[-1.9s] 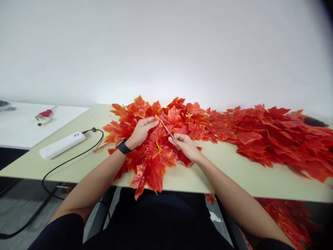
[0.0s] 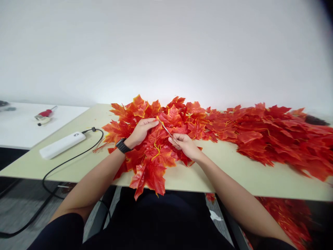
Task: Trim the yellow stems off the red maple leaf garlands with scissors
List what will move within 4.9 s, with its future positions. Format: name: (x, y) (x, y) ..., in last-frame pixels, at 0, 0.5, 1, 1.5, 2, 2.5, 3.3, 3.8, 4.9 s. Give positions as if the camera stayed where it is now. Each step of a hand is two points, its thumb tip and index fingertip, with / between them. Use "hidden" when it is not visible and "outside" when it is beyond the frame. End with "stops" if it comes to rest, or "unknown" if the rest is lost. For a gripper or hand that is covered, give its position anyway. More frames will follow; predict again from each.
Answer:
small metal scissors: (170, 135) (170, 135) (170, 135) (170, 135) (170, 135) (170, 135) (171, 135) (176, 126) (175, 128)
left hand: (161, 122)/(162, 124) (161, 123)/(161, 126) (161, 123)/(161, 126) (162, 124)/(160, 128) (162, 123)/(160, 130) (162, 124)/(165, 127) (162, 124)/(160, 130) (163, 124)/(162, 129) (156, 81)/(157, 76)
right hand: (168, 139)/(179, 144) (167, 139)/(179, 144) (167, 138)/(178, 144) (167, 139)/(178, 144) (167, 138)/(178, 144) (167, 139)/(178, 144) (168, 139)/(178, 145) (172, 132)/(180, 140) (172, 135)/(181, 140)

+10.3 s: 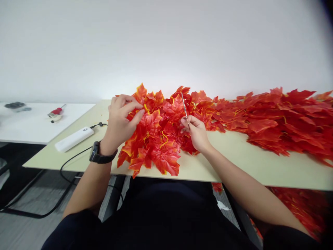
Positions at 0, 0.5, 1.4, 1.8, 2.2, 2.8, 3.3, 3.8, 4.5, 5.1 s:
small metal scissors: (186, 113) (189, 113) (186, 112) (187, 111) (189, 112) (188, 112) (186, 113) (184, 117) (177, 122) (174, 123)
yellow-edged red maple leaf garland: (156, 130) (153, 116) (161, 134) (161, 136) (163, 138) (163, 136) (162, 138) stops
left hand: (142, 110)/(143, 110) (143, 50)/(140, 55) (181, 114)/(180, 113) (181, 116)/(177, 121) (174, 119)/(175, 116) (173, 119)/(173, 117) (176, 128)/(176, 121) (169, 118)/(168, 118) (167, 115)/(167, 119) (169, 116)/(168, 122)
right hand: (181, 120)/(188, 127) (183, 118)/(190, 126) (181, 126)/(185, 126) (180, 124)/(182, 123) (181, 119)/(186, 125) (180, 119)/(189, 125) (179, 121)/(188, 126) (179, 121)/(188, 127) (171, 129)/(185, 131) (170, 130)/(183, 133)

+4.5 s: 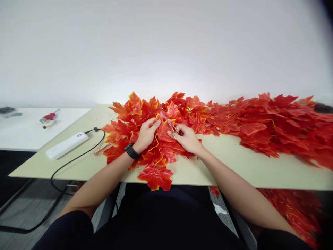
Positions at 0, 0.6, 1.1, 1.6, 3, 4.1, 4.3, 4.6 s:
small metal scissors: (172, 127) (170, 128) (170, 128) (183, 118) (175, 124) (169, 127) stops
right hand: (167, 133)/(180, 135) (165, 135)/(178, 137) (166, 134)/(178, 138) (178, 123)/(186, 132) (171, 130)/(182, 133) (166, 134)/(178, 136) stops

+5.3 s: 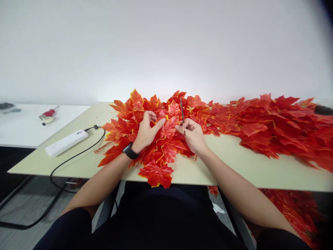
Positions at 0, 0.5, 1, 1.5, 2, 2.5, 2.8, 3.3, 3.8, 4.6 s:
small metal scissors: (183, 117) (183, 116) (172, 126) (172, 128) stops
left hand: (165, 120)/(158, 119) (164, 120)/(163, 125) (161, 118)/(162, 120) (163, 120)/(162, 124) (163, 119)/(162, 123) (162, 119)/(162, 122) (162, 118)/(163, 121) (162, 118)/(163, 119) (161, 117)/(163, 117) (160, 118)/(161, 120)
right hand: (175, 128)/(185, 129) (178, 124)/(186, 130) (170, 133)/(183, 134) (171, 135)/(184, 135) (169, 135)/(182, 136) (169, 134)/(180, 136) (168, 133)/(179, 137) stops

